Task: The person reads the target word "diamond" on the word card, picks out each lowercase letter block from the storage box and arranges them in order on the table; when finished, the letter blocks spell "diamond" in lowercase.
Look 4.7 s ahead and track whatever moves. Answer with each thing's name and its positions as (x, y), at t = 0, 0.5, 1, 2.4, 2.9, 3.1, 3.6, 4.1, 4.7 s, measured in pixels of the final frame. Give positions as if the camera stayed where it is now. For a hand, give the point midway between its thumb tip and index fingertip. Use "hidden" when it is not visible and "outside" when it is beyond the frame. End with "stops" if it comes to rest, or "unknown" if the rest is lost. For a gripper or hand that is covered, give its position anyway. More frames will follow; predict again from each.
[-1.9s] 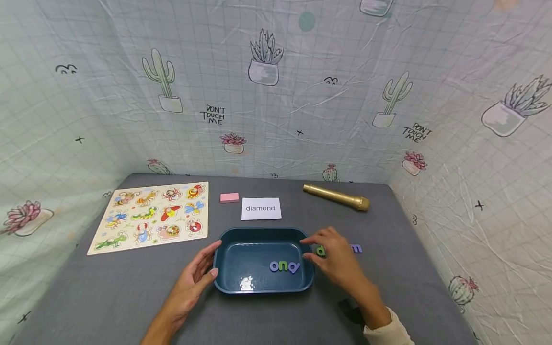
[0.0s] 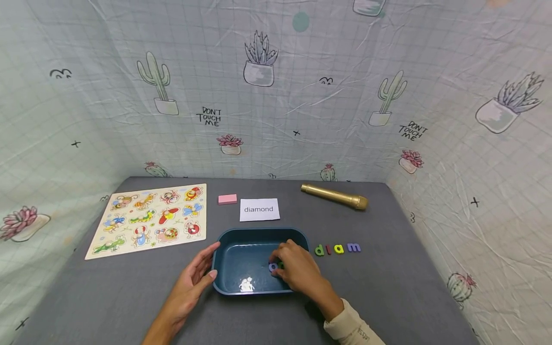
purple letter o: (273, 267) (272, 265) (271, 262) (309, 244) (323, 243) (329, 243) (348, 248) (365, 250) (369, 250)
right hand: (268, 270) (267, 267) (267, 264) (306, 246) (321, 245) (327, 246) (346, 249) (362, 250) (367, 252)

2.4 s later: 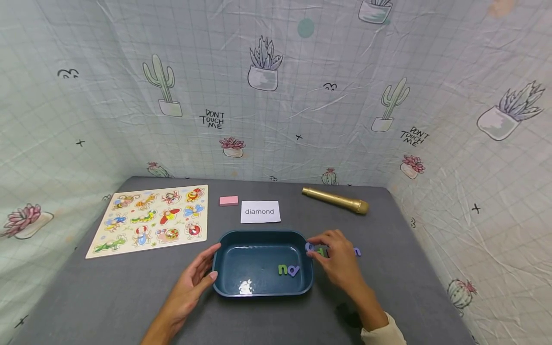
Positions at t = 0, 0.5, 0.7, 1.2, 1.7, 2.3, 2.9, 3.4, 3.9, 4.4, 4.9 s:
purple letter o: (310, 247) (323, 246) (330, 247) (348, 251) (365, 254) stops
right hand: (307, 249) (321, 249) (328, 249) (346, 253) (362, 254) (367, 256) (366, 253) (363, 250) (340, 247) (312, 253) (291, 260)

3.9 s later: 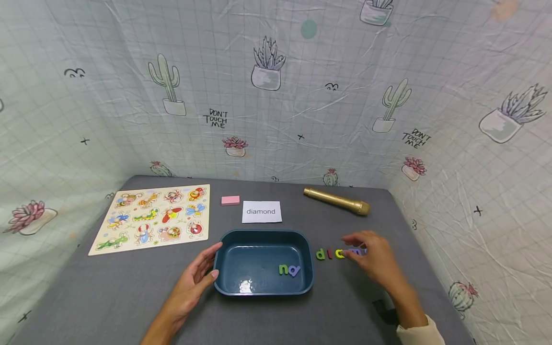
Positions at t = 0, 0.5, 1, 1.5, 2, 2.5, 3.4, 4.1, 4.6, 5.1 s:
green letter n: (284, 269) (284, 269) (284, 269) (284, 269) (284, 269) (283, 269) (282, 266) (289, 253) (302, 249) (315, 247)
right hand: (342, 247) (314, 253) (292, 260) (281, 268) (277, 271) (279, 274) (276, 269) (286, 256) (299, 251) (313, 251)

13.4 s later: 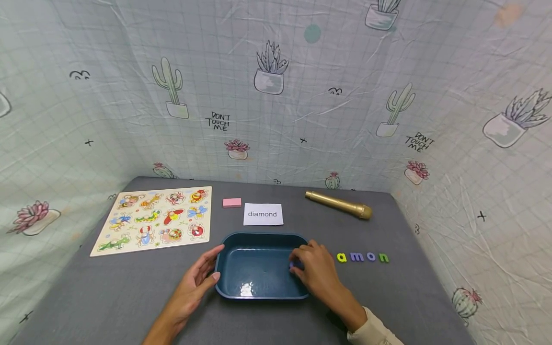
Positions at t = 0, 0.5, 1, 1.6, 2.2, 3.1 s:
purple letter d: (292, 265) (293, 262) (299, 257) (324, 250) (358, 255) (392, 256)
right hand: (289, 268) (289, 264) (296, 260) (320, 253) (351, 259) (387, 258)

